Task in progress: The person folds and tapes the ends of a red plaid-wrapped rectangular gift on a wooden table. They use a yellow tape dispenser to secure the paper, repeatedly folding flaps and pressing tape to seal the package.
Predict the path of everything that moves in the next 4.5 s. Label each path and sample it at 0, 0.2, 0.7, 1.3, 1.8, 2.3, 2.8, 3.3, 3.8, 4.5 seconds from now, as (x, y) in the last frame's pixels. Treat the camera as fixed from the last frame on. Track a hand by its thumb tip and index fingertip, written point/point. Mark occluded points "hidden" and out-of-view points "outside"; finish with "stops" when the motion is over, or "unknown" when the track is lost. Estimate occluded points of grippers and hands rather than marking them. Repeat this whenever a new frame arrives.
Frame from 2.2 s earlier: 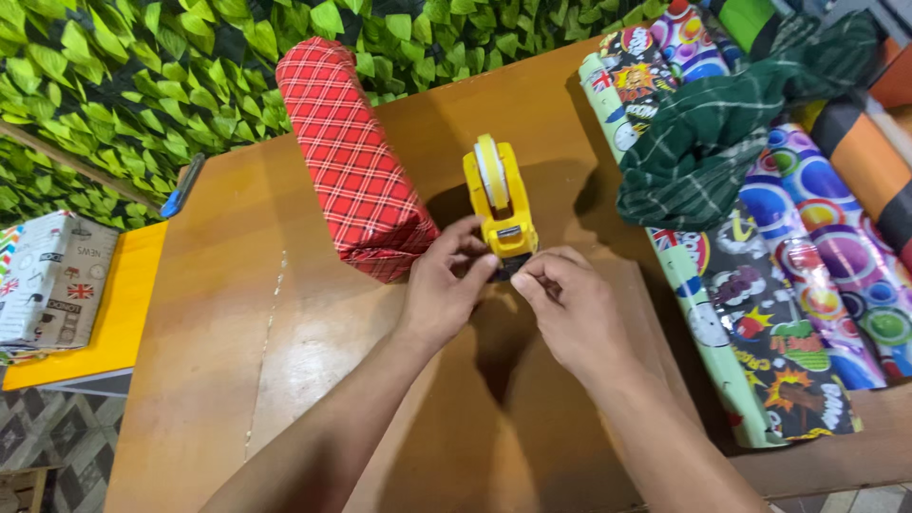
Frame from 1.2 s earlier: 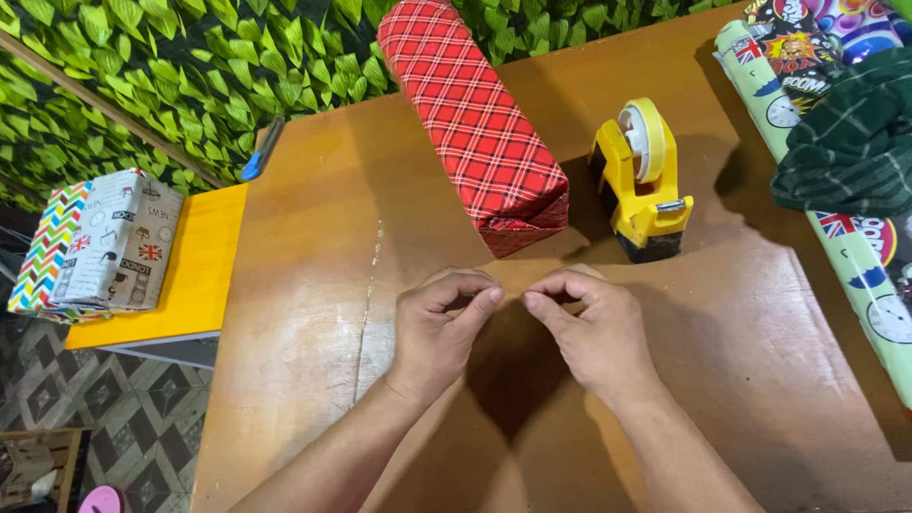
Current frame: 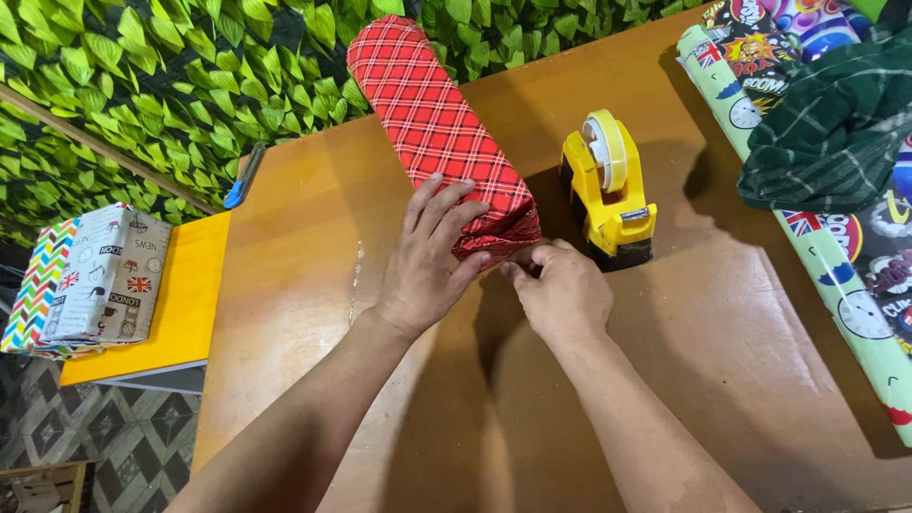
piece of clear tape: hidden hidden hidden hidden hidden hidden hidden (637, 234) (629, 244) (625, 278)
left hand: (486, 260)/(483, 206) (482, 257)/(482, 207) (480, 257)/(481, 210) (477, 261)/(478, 212) (474, 267)/(477, 216) (583, 306)/(569, 260) (624, 251)/(610, 223) (627, 248)/(613, 220) (621, 245)/(608, 222) (582, 261)/(602, 263)
right hand: (504, 268)/(519, 268) (499, 265)/(518, 267) (493, 262)/(529, 255) (500, 250)/(545, 238) (515, 259)/(540, 230) (670, 216)/(668, 219) (635, 196)/(625, 216) (646, 230)/(647, 251) (640, 240)/(642, 254) (639, 302)/(642, 293)

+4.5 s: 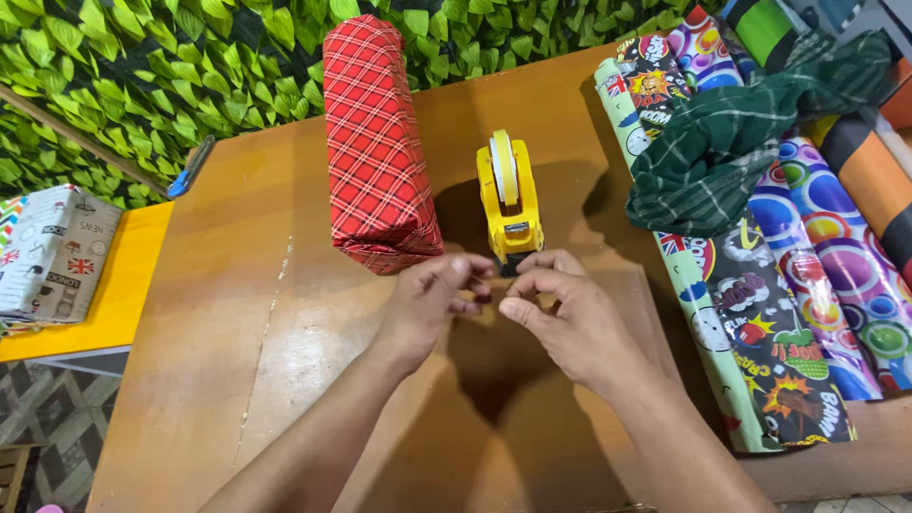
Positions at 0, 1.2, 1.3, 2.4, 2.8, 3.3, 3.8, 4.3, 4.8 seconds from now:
red plaid wrapped gift: (379, 145) (379, 145) (379, 145) (357, 170) stops
piece of clear tape: (499, 285) (392, 283) (402, 278) (361, 302) (368, 302) (367, 303) (360, 296) hidden hidden
left hand: (463, 268)/(484, 271) (345, 281)/(315, 243) (368, 276)/(310, 205) (310, 305)/(337, 249) (344, 309)/(342, 254) (350, 319)/(338, 257) (345, 301)/(344, 256) stops
right hand: (504, 306)/(511, 299) (413, 287)/(419, 280) (424, 284)/(427, 274) (368, 313)/(372, 315) (369, 306)/(376, 310) (371, 306)/(374, 309) (363, 301)/(381, 305) (358, 311)/(392, 313) (372, 312)/(393, 309)

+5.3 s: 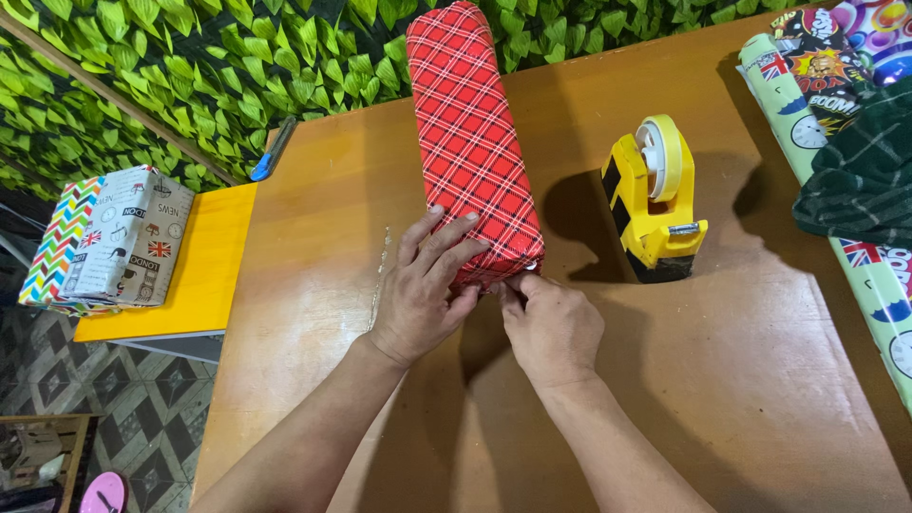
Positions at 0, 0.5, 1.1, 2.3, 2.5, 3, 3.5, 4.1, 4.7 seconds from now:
red plaid wrapped gift: (472, 147) (460, 144) (467, 143) (466, 162) (467, 166) (444, 156) stops
left hand: (476, 287)/(483, 242) (481, 278)/(479, 238) (481, 278)/(482, 242) (423, 261)/(407, 219) (418, 263)/(398, 223) (443, 291)/(418, 259) (652, 294)/(627, 231) (673, 256)/(660, 225) (668, 255)/(660, 224)
right hand: (499, 288)/(513, 293) (497, 288)/(522, 292) (498, 279)/(544, 236) (494, 306)/(512, 255) (482, 302)/(506, 252) (547, 295)/(551, 276) (728, 220)/(713, 221) (673, 201)/(667, 212) (690, 247)/(685, 272)

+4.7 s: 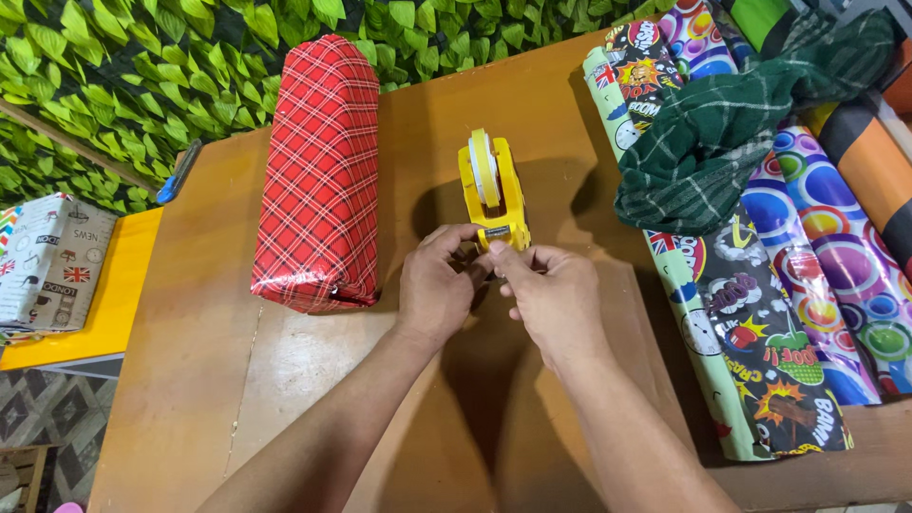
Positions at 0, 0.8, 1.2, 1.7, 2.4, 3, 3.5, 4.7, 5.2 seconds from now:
red plaid wrapped gift: (319, 177) (319, 177) (319, 177) (319, 177) (332, 188) (331, 181) (333, 181) (323, 184) (347, 222)
piece of clear tape: (493, 249) (482, 294) (401, 312) (319, 336) (327, 325) hidden hidden hidden hidden
left hand: (492, 259)/(485, 233) (460, 296)/(470, 291) (378, 311)/(377, 309) (263, 336)/(257, 318) (326, 348)/(281, 281) (324, 322)/(292, 282) (325, 318)/(297, 280) (328, 312)/(293, 274) (204, 294)/(174, 271)
right hand: (497, 252)/(498, 274) (487, 317)/(487, 315) (434, 331)/(435, 290) (348, 345)/(356, 334) (342, 335)/(348, 326) (350, 324)/(359, 318) (352, 310)/(359, 308) (357, 299)/(354, 260) (276, 317)/(289, 327)

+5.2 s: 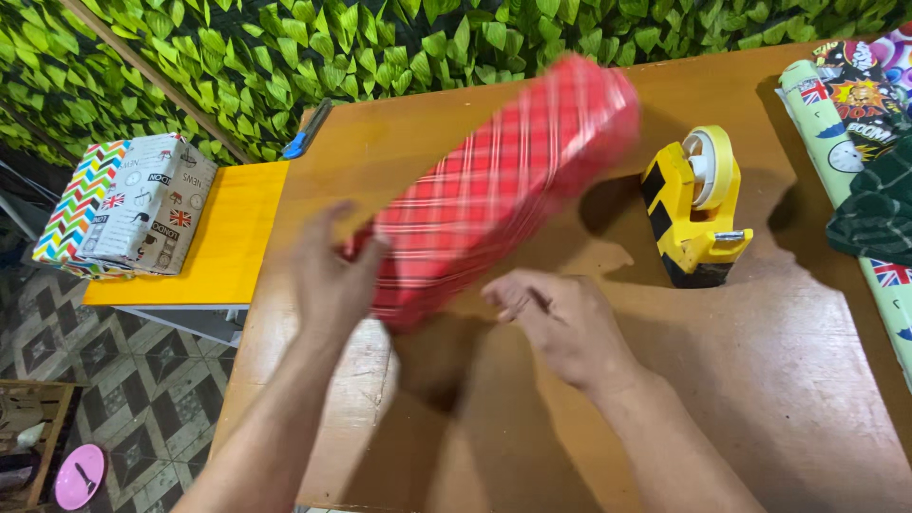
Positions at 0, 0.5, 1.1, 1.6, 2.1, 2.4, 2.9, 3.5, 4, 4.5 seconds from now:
red plaid wrapped gift: (489, 192) (473, 221) (404, 244) (403, 246) (404, 244) (412, 240) (420, 236) (414, 225) (417, 222) (423, 213)
left hand: (380, 241)/(349, 211) (449, 290)/(455, 195) (359, 265)/(365, 220) (368, 332)/(400, 268) (385, 335)/(412, 268) (417, 335)/(424, 263) (428, 328)/(428, 256) (436, 313)/(439, 233) (435, 280)/(439, 232) (419, 273)/(433, 209)
right hand: (502, 276)/(491, 291) (609, 275)/(626, 250) (537, 315)/(503, 264) (475, 352)/(448, 296) (487, 335)/(479, 322) (520, 309)/(531, 301) (544, 292)/(509, 286) (527, 268)/(501, 260) (485, 317)/(518, 291) (492, 310)/(541, 276)

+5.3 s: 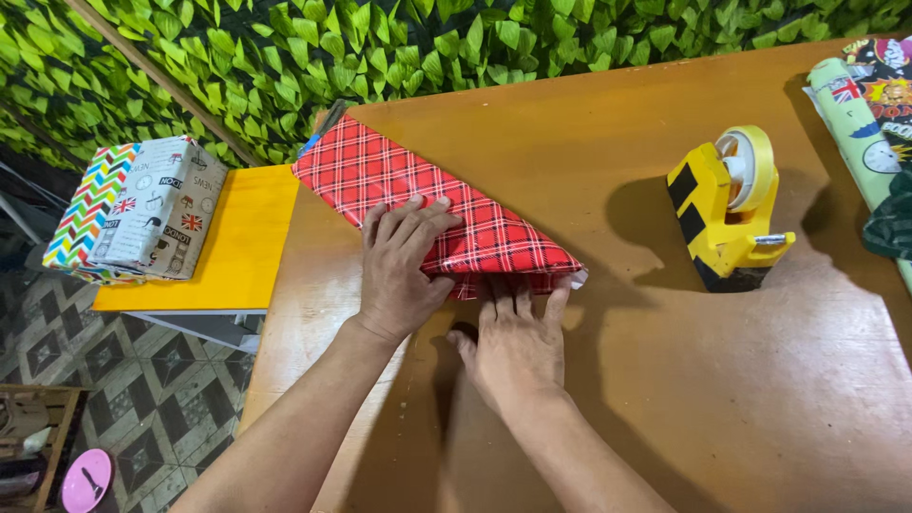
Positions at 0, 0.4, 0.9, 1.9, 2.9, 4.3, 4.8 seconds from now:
left hand: (441, 274)/(453, 220) (442, 271)/(455, 220) (449, 274)/(461, 207) (446, 265)/(469, 211) (457, 289)/(462, 218) (488, 333)/(497, 313) (511, 323)/(500, 274)
right hand: (459, 340)/(497, 298) (451, 332)/(489, 293) (459, 270)/(458, 282) (488, 242)/(480, 259) (460, 321)/(493, 284) (489, 332)/(491, 273) (522, 306)/(521, 265)

